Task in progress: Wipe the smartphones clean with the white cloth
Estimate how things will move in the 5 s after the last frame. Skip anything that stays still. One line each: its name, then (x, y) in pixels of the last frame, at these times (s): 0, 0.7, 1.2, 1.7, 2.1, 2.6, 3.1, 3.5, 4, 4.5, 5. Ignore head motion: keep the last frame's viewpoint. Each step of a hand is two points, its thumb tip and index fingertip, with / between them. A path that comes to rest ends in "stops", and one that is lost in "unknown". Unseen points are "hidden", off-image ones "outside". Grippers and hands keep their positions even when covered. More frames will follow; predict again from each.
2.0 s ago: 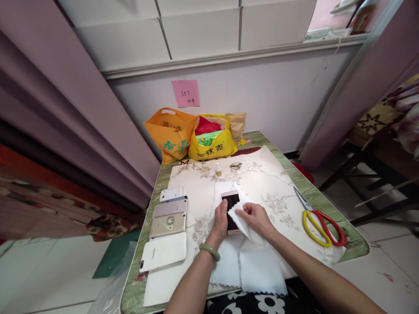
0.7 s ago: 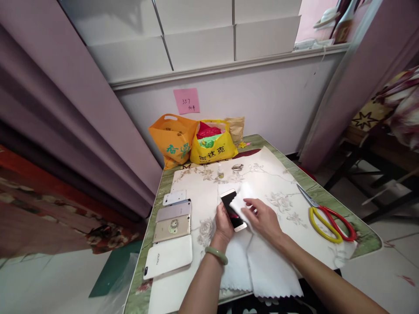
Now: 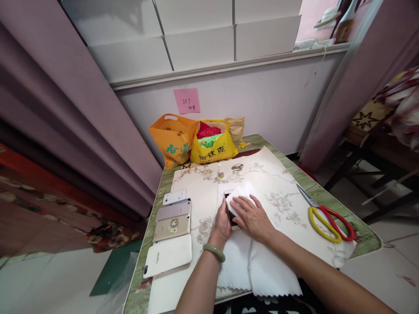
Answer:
gold smartphone with black screen: (230, 212) (230, 208) (232, 211) (231, 216) (231, 210) (231, 208) (232, 209) (231, 205) (231, 209) (231, 216) (230, 203)
right hand: (235, 217)/(230, 203) (233, 226)/(228, 211) (232, 209)/(234, 192) (230, 210)/(231, 193) (232, 220)/(231, 200) (236, 237)/(232, 214) (240, 234)/(239, 213) (236, 240)/(232, 218) (237, 236)/(235, 215) (230, 210)/(228, 196) (233, 236)/(230, 216)

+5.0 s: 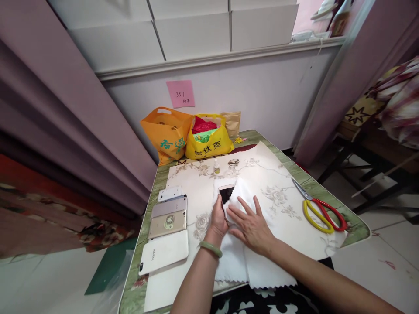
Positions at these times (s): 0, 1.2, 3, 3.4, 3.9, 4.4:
gold smartphone with black screen: (226, 198) (230, 207) (227, 205) (229, 207) (230, 205) (224, 202)
right hand: (229, 231)/(226, 211) (230, 205)/(226, 191) (239, 238)/(231, 219) (232, 207)/(228, 193) (242, 222)/(236, 207) (228, 221)/(221, 205)

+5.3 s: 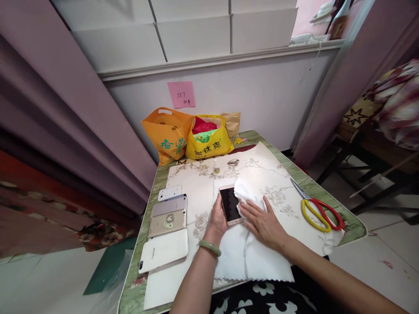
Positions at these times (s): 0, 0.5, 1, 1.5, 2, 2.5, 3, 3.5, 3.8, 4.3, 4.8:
gold smartphone with black screen: (230, 205) (230, 205) (226, 203) (229, 205) (224, 199) (220, 194) (219, 192) (229, 206) (230, 207) (232, 204) (225, 205)
white cloth with zigzag edges: (261, 240) (260, 237) (259, 237) (259, 237) (257, 237) (256, 236) (255, 233) (253, 230) (253, 228) (252, 224) (254, 222)
right hand: (244, 223)/(237, 209) (248, 208)/(248, 210) (240, 206)/(236, 203) (236, 202)/(237, 200) (226, 210)/(220, 209) (223, 210)/(215, 198) (220, 207)/(215, 192) (217, 189)/(217, 177) (219, 187)/(217, 178) (231, 181)/(225, 179) (243, 171)/(236, 173)

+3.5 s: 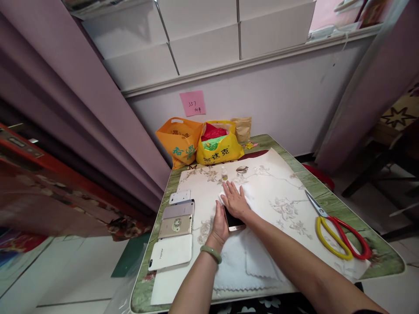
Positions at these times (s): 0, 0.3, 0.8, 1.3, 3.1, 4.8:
gold smartphone with black screen: (233, 216) (234, 218) (235, 215) (230, 215) (226, 225) (226, 222)
white cloth with zigzag edges: (258, 244) (258, 242) (255, 238) (257, 236) (251, 238) (253, 239)
left hand: (219, 200)/(229, 195) (223, 201)/(231, 197) (229, 205)/(232, 201) (223, 202)/(231, 201) (221, 202)/(228, 197) (219, 202)/(231, 198)
right hand: (222, 197)/(223, 185) (225, 196)/(224, 186) (236, 191)/(232, 188) (249, 181)/(242, 182) (219, 216)/(216, 196) (219, 204)/(213, 196)

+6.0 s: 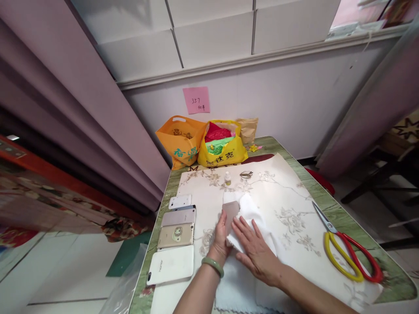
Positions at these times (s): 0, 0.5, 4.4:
right hand: (236, 253)/(232, 225) (221, 240)/(219, 213) (229, 243)/(224, 222)

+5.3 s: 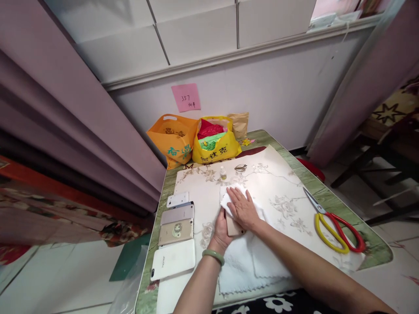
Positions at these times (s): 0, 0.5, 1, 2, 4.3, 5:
gold smartphone with black screen: (233, 223) (228, 208) hidden hidden (234, 221) (230, 208)
left hand: (227, 204)/(238, 200) (223, 204)/(233, 200) (219, 207)/(222, 198) (217, 212)/(220, 203) (224, 204)/(231, 202) (226, 204)/(226, 200)
right hand: (230, 204)/(228, 190) (234, 226)/(231, 207) (220, 220)/(216, 202) (221, 226)/(215, 207) (230, 197)/(233, 181) (237, 215)/(237, 202)

